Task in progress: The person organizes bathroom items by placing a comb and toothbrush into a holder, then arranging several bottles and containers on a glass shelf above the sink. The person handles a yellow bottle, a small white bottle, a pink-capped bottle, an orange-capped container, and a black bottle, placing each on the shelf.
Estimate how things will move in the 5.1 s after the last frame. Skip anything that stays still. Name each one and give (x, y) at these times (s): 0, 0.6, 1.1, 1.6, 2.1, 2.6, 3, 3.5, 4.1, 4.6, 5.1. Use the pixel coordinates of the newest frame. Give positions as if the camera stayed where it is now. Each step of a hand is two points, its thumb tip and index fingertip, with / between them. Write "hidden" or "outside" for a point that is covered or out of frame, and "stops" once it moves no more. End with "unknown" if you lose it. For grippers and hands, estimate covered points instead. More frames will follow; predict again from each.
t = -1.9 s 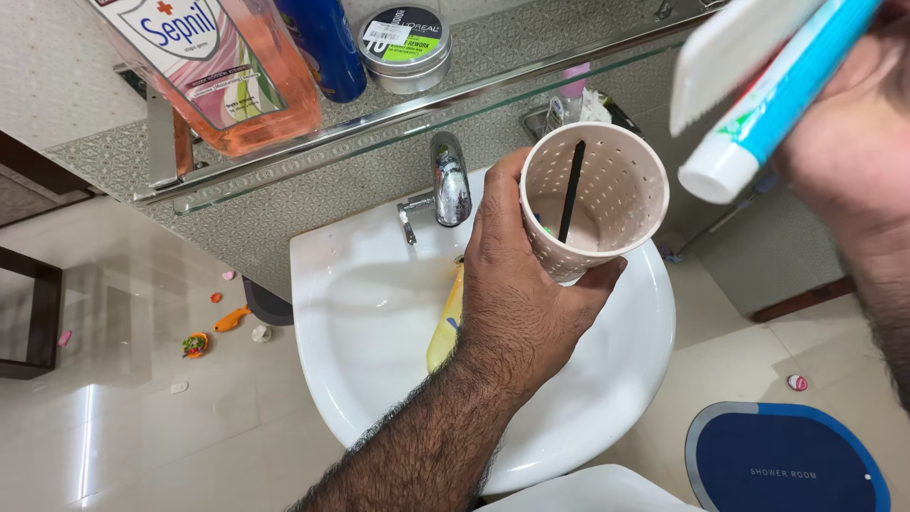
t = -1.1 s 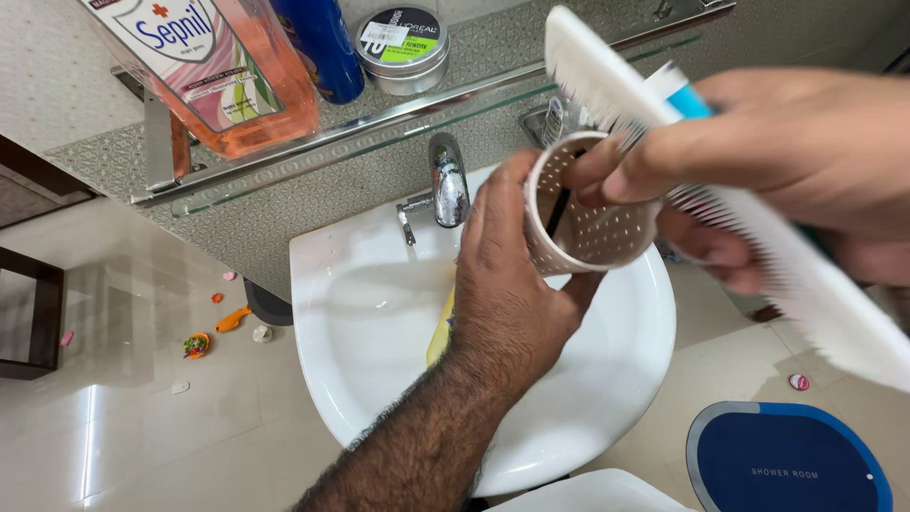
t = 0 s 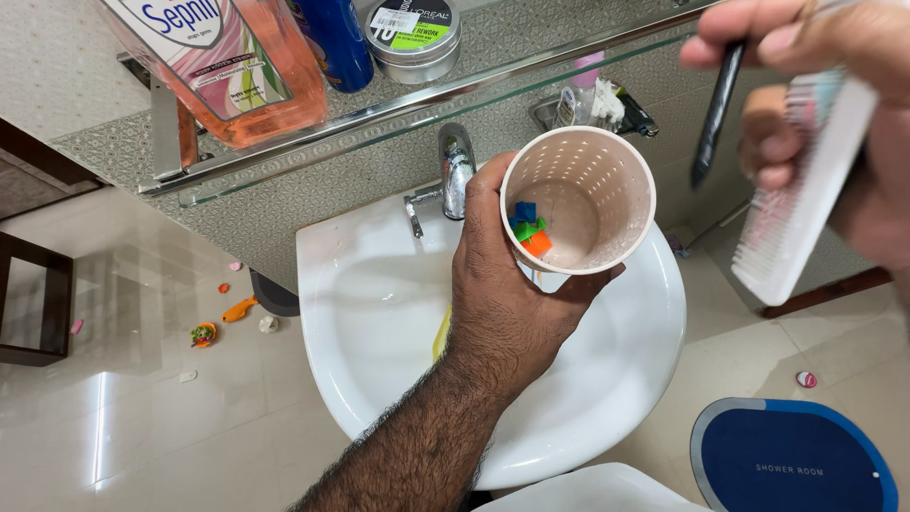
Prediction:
beige perforated holder cup: (577, 202) (584, 195) (583, 269) (582, 286) (571, 277) (573, 270) (603, 220) (557, 277) (604, 218) (606, 225) (605, 226)
white comb and blue toothpaste tube: (808, 171) (719, 189) (691, 241) (678, 270) (676, 267) (681, 254) (717, 228) (719, 200) (777, 83) (742, 84) (864, 26)
thin black stick: (717, 114) (672, 216) (651, 262) (647, 285) (642, 286) (641, 274) (649, 253) (639, 226) (628, 114) (591, 160) outside
small colorful plastic pieces: (530, 229) (551, 224) hidden hidden hidden hidden hidden hidden hidden hidden hidden
left hand: (624, 268)/(531, 151) (637, 265)/(549, 152) (608, 319)/(537, 256) (601, 326)/(541, 292) (589, 328)/(527, 290) (598, 319)/(526, 264) (645, 289)/(577, 207) (602, 322)/(533, 273) (657, 297)/(572, 183) (658, 304)/(568, 192) (664, 302)/(572, 197)
right hand: (749, 82)/(712, 63) (682, 175)/(653, 164) (655, 220)/(652, 214) (643, 244)/(643, 241) (648, 243)/(643, 241) (645, 227)/(641, 226) (683, 197)/(662, 197) (674, 176)/(659, 174) (698, 13)/(662, 9) (639, 90)/(640, 97) outside

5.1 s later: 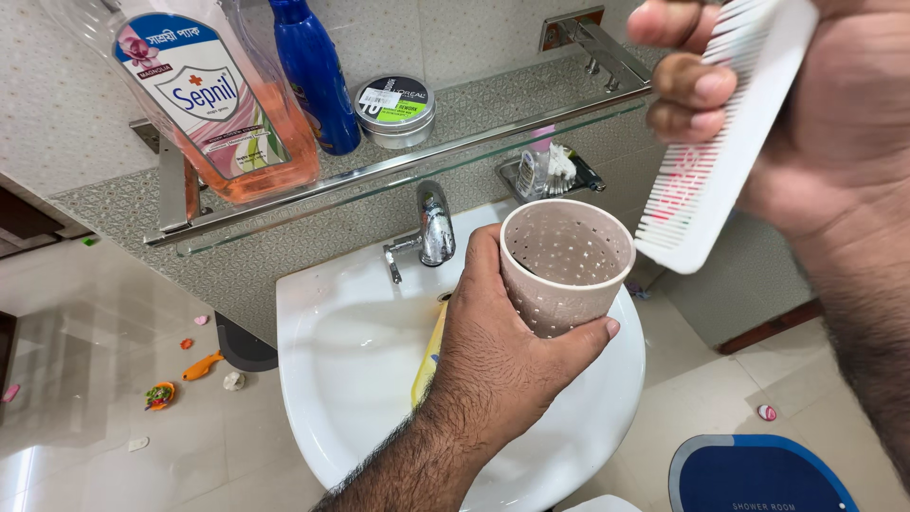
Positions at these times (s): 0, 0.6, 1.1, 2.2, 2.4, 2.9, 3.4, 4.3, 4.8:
beige perforated holder cup: (564, 267) (586, 287) (602, 269) (607, 24) outside (565, 22) (566, 28) hidden hidden
white comb and blue toothpaste tube: (728, 128) (632, 135) (643, 159) outside outside outside outside hidden hidden
left hand: (612, 327)/(537, 244) (630, 347)/(555, 242) (645, 327)/(575, 234) (646, 139)/(550, 22) (602, 104)/(496, 19) (575, 147)/(508, 90) (555, 186)/(501, 133) (429, 292)/(431, 275) (414, 327)/(414, 314)
right hand: outside/(702, 18) (590, 161)/(554, 143) (597, 154)/(566, 147) (594, 89)/(611, 25) outside (550, 24)/outside (568, 30)/outside unknown

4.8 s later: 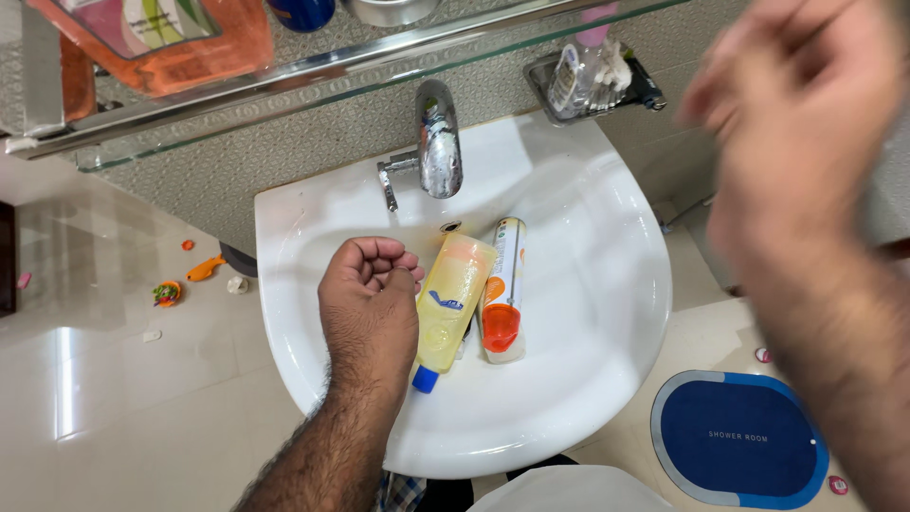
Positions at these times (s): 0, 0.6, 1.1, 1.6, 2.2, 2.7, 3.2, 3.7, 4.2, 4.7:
orange-capped air freshener can: (503, 284) (499, 285) (529, 265) (660, 271) (610, 242) (580, 274) (490, 332) (432, 319) (405, 269) (499, 214)
left hand: (403, 268)/(404, 252) (389, 301)/(385, 286) (399, 303)/(397, 287) (622, 325)/(631, 178) (585, 301)/(552, 231) (527, 359)/(496, 314) (388, 202)/(398, 218) (389, 196)/(404, 201) (411, 216)/(423, 216) (473, 291)/(469, 268)
right hand: (707, 67)/(717, 56) (488, 298)/(528, 294) (552, 250)/(539, 252) (725, 193)/(643, 268) (604, 94)/(631, 82) (618, 165)/(650, 159) (518, 217)/(544, 210) (431, 218)/(452, 216) (422, 177)/(430, 177) (554, 127)/(555, 137)

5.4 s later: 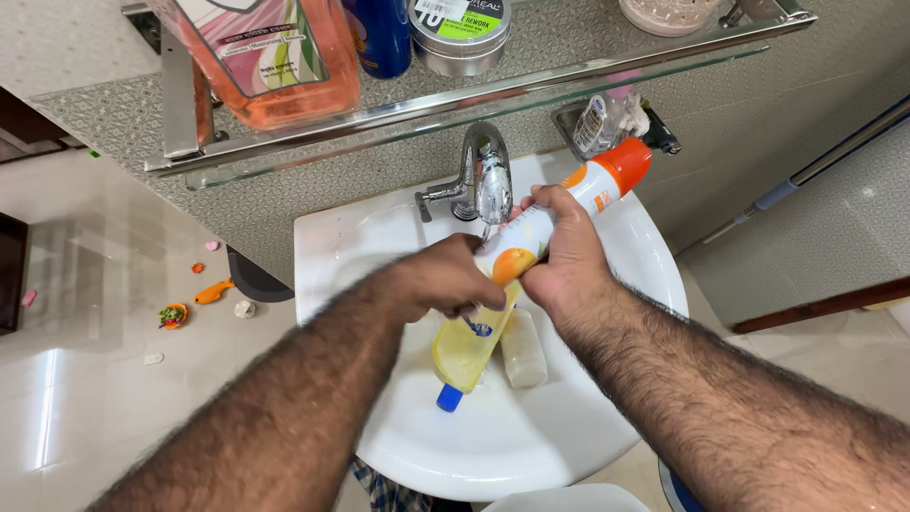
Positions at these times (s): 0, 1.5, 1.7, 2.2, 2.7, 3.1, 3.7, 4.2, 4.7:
orange-capped air freshener can: (547, 220) (634, 206) (632, 229) (631, 233) (624, 223) (621, 246) (622, 230) (782, 0) outside
left hand: (500, 306)/(487, 268) (417, 235)/(421, 233) (442, 264)/(433, 261) (619, 299)/(613, 199) (618, 329)/(604, 288) (603, 347)/(594, 316) (590, 351)/(582, 291) (562, 318)/(547, 291) (600, 77)/(595, 63)
right hand: (536, 188)/(542, 195) (600, 206)/(613, 178) (587, 243)/(607, 206) (599, 235)/(584, 228) (607, 217)/(607, 199) (586, 269)/(609, 221) (554, 293)/(576, 264) (653, 127)/(706, 48) outside

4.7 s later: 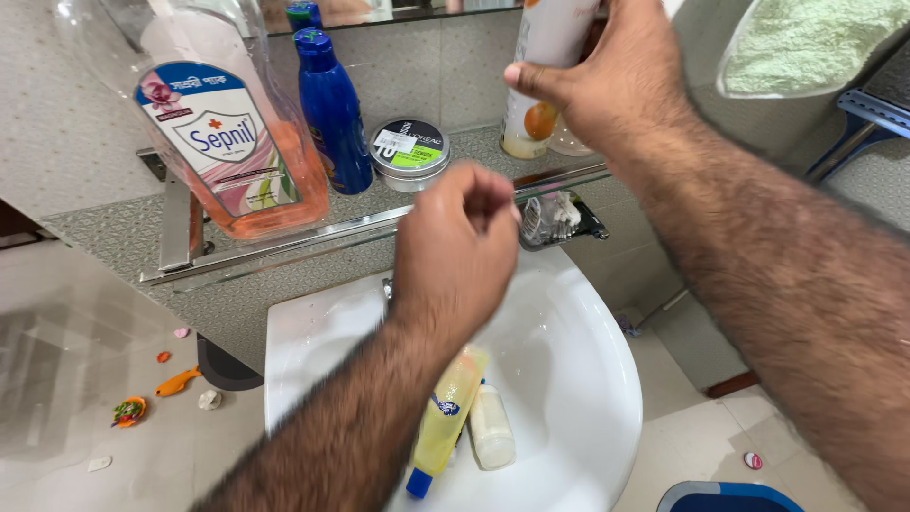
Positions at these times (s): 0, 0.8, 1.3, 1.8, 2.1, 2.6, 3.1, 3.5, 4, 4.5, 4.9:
beige perforated holder cup: (567, 137) (567, 137) (649, 98) (629, 99) (623, 101) (618, 102) (609, 98) (628, 114) stops
orange-capped air freshener can: (547, 71) (548, 59) (552, 60) (561, 61) (556, 62) (554, 66) (553, 59) (593, 48) (665, 206) (536, 261) (524, 250)
left hand: (511, 210)/(506, 201) (545, 131)/(503, 94) (563, 130)/(509, 77) (580, 132)/(523, 81) (568, 133)/(526, 83) (555, 130)/(515, 81) (570, 124)/(527, 86) (571, 112)/(558, 56) (532, 282)/(546, 193) (469, 283)/(494, 161) (555, 272)/(531, 146)
right hand: (511, 71)/(557, 16) (550, 105)/(561, 68) (610, 123)/(674, 93) (611, 132)/(642, 114) (611, 130)/(635, 115) (603, 120)/(649, 93) (610, 124)/(652, 96) (709, 54)/(724, 42) (777, 225)/(790, 149) (628, 292)/(588, 270) (585, 289)/(540, 287)

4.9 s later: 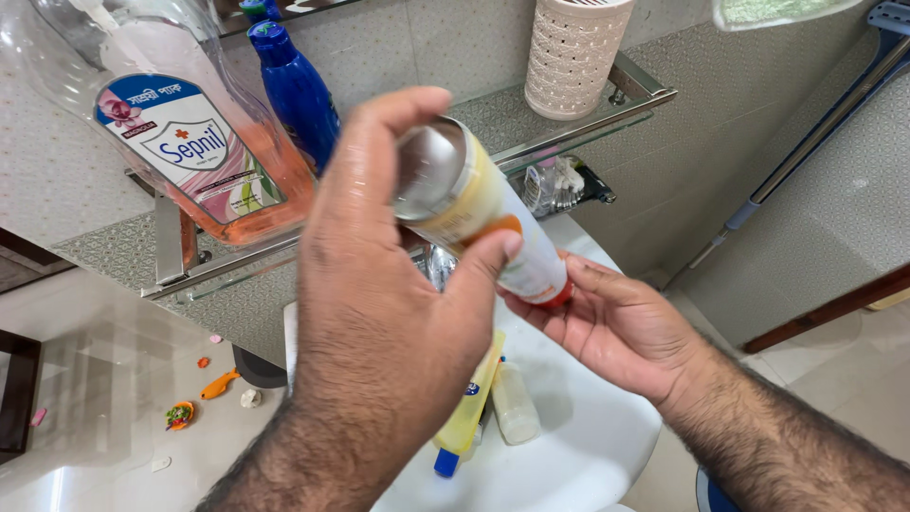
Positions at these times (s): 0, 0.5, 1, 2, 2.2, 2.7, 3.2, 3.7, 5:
orange-capped air freshener can: (491, 216) (527, 254) (535, 259) (529, 258) (531, 256) (491, 233) (502, 262) (507, 269) (490, 259)
left hand: (505, 237)/(444, 98) (525, 292)/(552, 167) (532, 298)/(562, 175) (532, 300)/(552, 175) (529, 302)/(557, 176) (502, 258)/(494, 128) (513, 292)/(501, 174) (514, 320)/(496, 212) (445, 326)/(425, 245)
right hand: (572, 250)/(529, 253) (561, 278)/(527, 288) (561, 285)/(533, 304) (563, 286)/(540, 305) (565, 291)/(538, 310) (566, 292)/(539, 319) (567, 299)/(536, 315) (591, 273)/(560, 289) (635, 208)/(600, 205)

